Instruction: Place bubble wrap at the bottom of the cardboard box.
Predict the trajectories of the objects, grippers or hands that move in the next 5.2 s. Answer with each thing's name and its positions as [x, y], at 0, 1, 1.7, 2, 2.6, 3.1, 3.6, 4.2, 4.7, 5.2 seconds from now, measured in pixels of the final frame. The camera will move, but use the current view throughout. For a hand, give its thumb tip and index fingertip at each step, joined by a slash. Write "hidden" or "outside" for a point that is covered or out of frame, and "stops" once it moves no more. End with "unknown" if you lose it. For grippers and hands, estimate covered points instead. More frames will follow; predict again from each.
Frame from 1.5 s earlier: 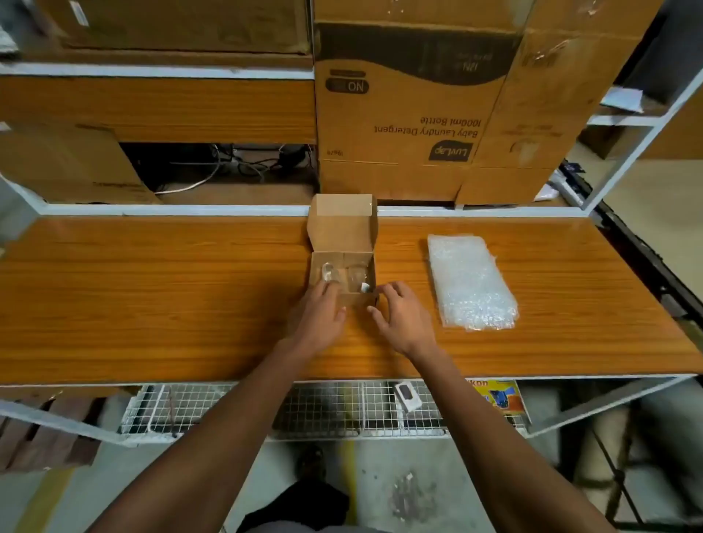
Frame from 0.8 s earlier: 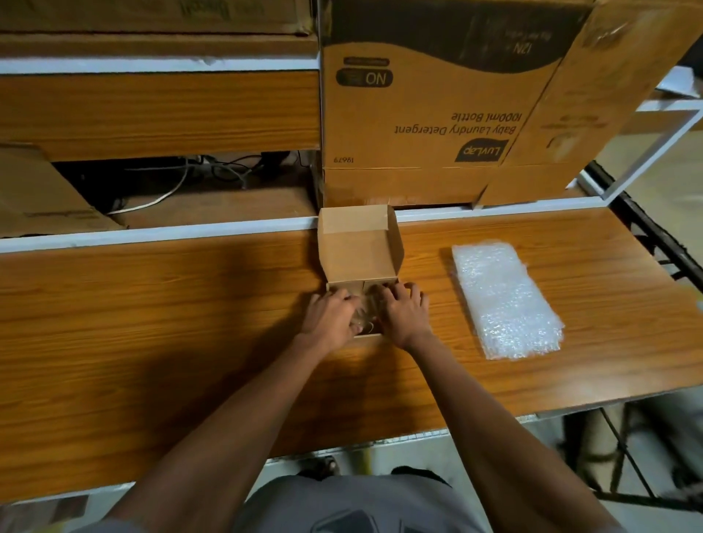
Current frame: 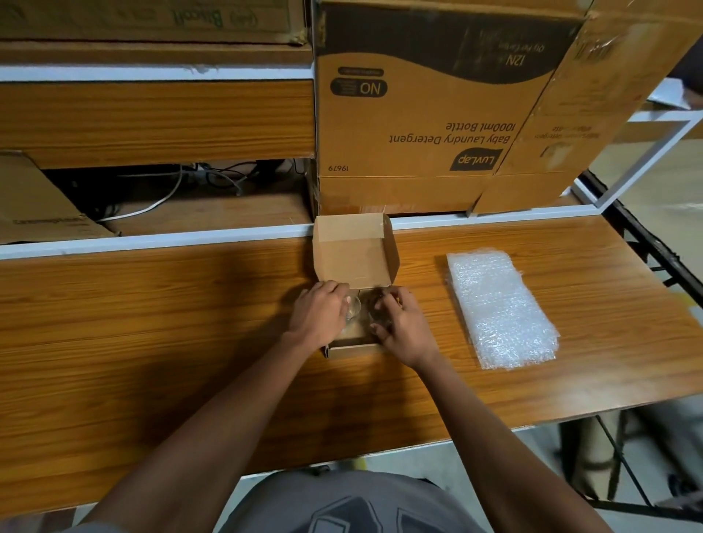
small clear glass: [349, 309] [350, 314] [344, 289] [294, 284] [232, 315] [229, 314] stops
small clear glass: [377, 308] [370, 314] [370, 291] [322, 285] [288, 305] [263, 320] stops
left hand: [346, 300]/[348, 284] [345, 324]/[358, 289] [346, 306]/[352, 271] [285, 294]/[294, 254] [227, 329]/[235, 295] [230, 321]/[235, 292] [330, 351]/[332, 319] [372, 342]/[370, 314] [466, 300]/[462, 288] [482, 294]/[468, 284]
right hand: [378, 330]/[381, 304] [377, 335]/[374, 289] [374, 311]/[375, 267] [320, 297]/[321, 251] [262, 331]/[254, 293] [256, 322]/[259, 292] [370, 330]/[395, 313] [411, 325]/[415, 311] [495, 303]/[501, 285] [493, 306]/[498, 289]

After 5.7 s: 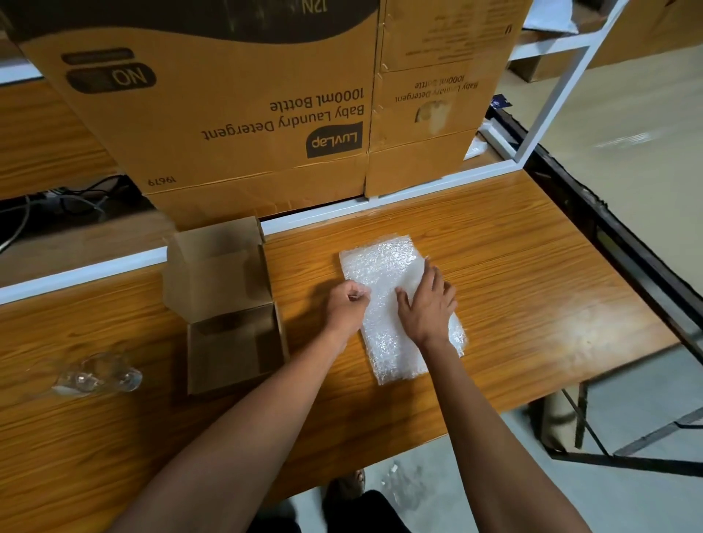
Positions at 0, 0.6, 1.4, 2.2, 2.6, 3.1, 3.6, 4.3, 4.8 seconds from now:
bubble wrap sheet: [384, 277] [385, 275] [360, 254] [285, 295] [228, 299] [197, 325] [204, 349] [225, 346] [240, 346]
left hand: [366, 295]/[369, 292] [369, 282]/[342, 248] [344, 268]/[315, 249] [235, 279]/[249, 279] [172, 294]/[184, 294] [147, 322]/[154, 300] [171, 347]/[171, 325] [197, 362]/[195, 329] [211, 358]/[205, 329]
right hand: [399, 290]/[428, 266] [414, 283]/[415, 277] [385, 255]/[387, 256] [340, 272]/[310, 272] [278, 264]/[240, 277] [219, 304]/[207, 283] [232, 335]/[218, 319] [258, 342]/[245, 321] [261, 338]/[253, 329]

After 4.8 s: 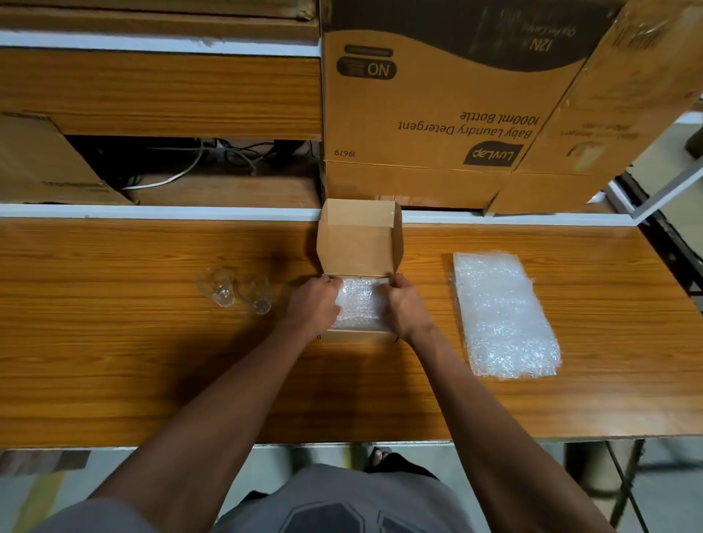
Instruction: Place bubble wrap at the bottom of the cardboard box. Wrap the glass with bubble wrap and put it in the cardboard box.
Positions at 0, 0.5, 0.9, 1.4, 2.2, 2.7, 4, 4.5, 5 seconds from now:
left hand: [339, 305]/[339, 281] [343, 316]/[345, 297] [339, 307]/[347, 292] [343, 310]/[347, 293] [344, 318]/[353, 312] [346, 319]/[353, 311] [344, 311]/[349, 303] unknown
right hand: [380, 303]/[375, 293] [378, 305]/[380, 282] [368, 317]/[365, 304] [373, 313]/[367, 304] [372, 310]/[369, 299] [372, 317]/[373, 304] [372, 313]/[366, 307] unknown

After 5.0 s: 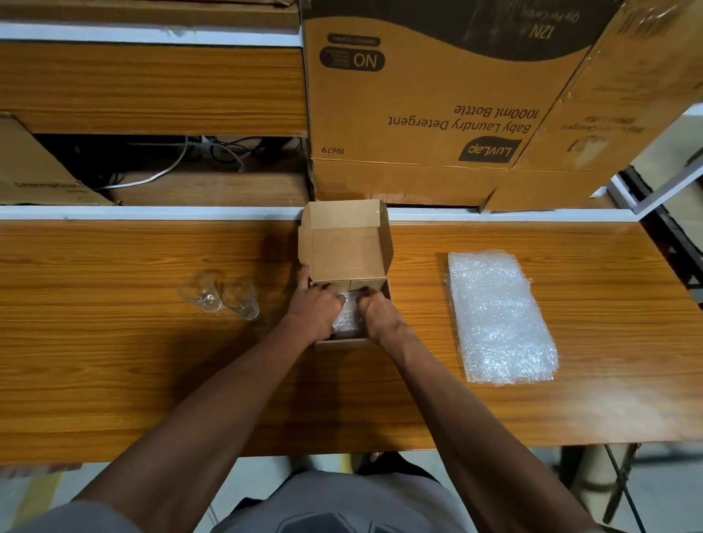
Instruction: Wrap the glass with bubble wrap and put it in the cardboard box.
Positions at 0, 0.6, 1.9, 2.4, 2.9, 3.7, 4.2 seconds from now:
bubble wrap sheet: hidden [490, 283] [494, 284] [464, 284] [400, 274] [341, 308] [340, 314]
left hand: [329, 322]/[339, 301] [454, 311]/[457, 296] [471, 267]/[475, 266] [450, 263]/[431, 249] [380, 268]/[364, 246] [299, 285]/[317, 288] [330, 305]/[336, 284]
right hand: [365, 302]/[367, 300] [476, 319]/[482, 292] [511, 278]/[523, 272] [482, 276]/[498, 290] [410, 283]/[412, 281] [384, 290]/[362, 290] [356, 300]/[354, 271]

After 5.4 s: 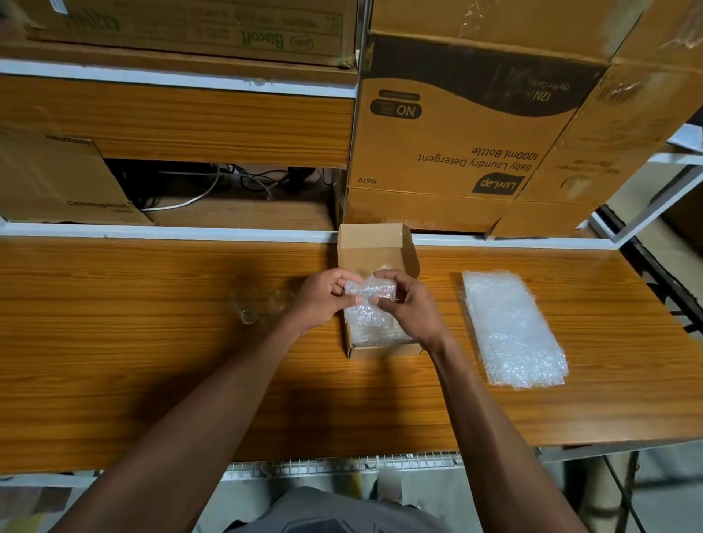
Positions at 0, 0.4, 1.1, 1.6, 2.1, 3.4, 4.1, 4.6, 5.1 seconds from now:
small clear glass: [280, 304] [280, 304] [280, 304] [280, 304] [280, 304] [296, 312] [307, 315] stops
bubble wrap sheet: [370, 301] [352, 301] [318, 295] [298, 294] [286, 290] [296, 307] [306, 314] stops
left hand: [363, 300]/[363, 281] [342, 294]/[342, 286] [299, 295]/[300, 280] [280, 294]/[274, 284] [266, 288]/[270, 280] [283, 302]/[291, 297] [291, 311]/[303, 303] [281, 326]/[296, 315] [278, 329]/[297, 318]
right hand: [373, 298]/[374, 276] [355, 299]/[359, 289] [330, 294]/[331, 284] [310, 291]/[313, 282] [290, 289]/[287, 283] [279, 322]/[301, 293] [292, 325]/[315, 303] stops

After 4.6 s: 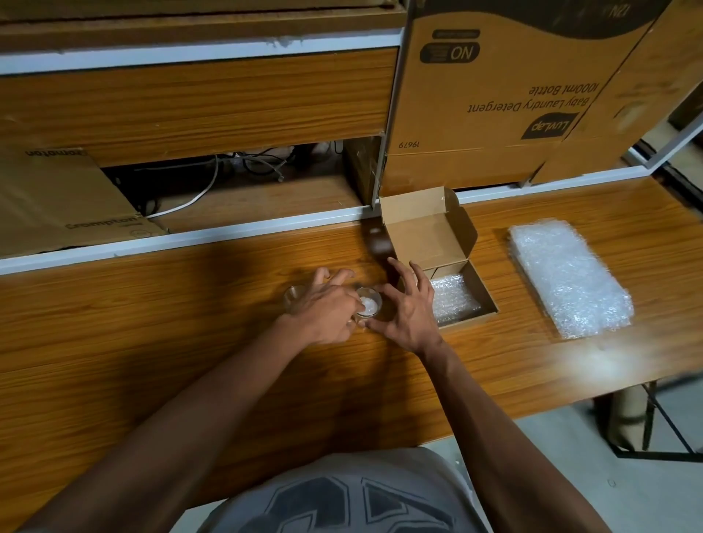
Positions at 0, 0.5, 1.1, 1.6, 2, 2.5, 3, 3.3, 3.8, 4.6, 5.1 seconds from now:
left hand: [352, 324]/[361, 308] [350, 327]/[364, 311] [349, 326]/[365, 310] [353, 325]/[369, 311] [351, 328]/[363, 315] [343, 330]/[358, 317] [403, 301]/[412, 288] [499, 292]/[505, 280] [550, 266]/[539, 245] [538, 241]/[521, 227] [557, 228]/[554, 226]
right hand: [362, 322]/[375, 292] [362, 321]/[374, 290] [363, 323]/[374, 292] [362, 322]/[372, 289] [362, 323]/[373, 290] [359, 323]/[374, 294] [420, 304]/[427, 285] [523, 293]/[522, 277] [567, 282]/[566, 269] stops

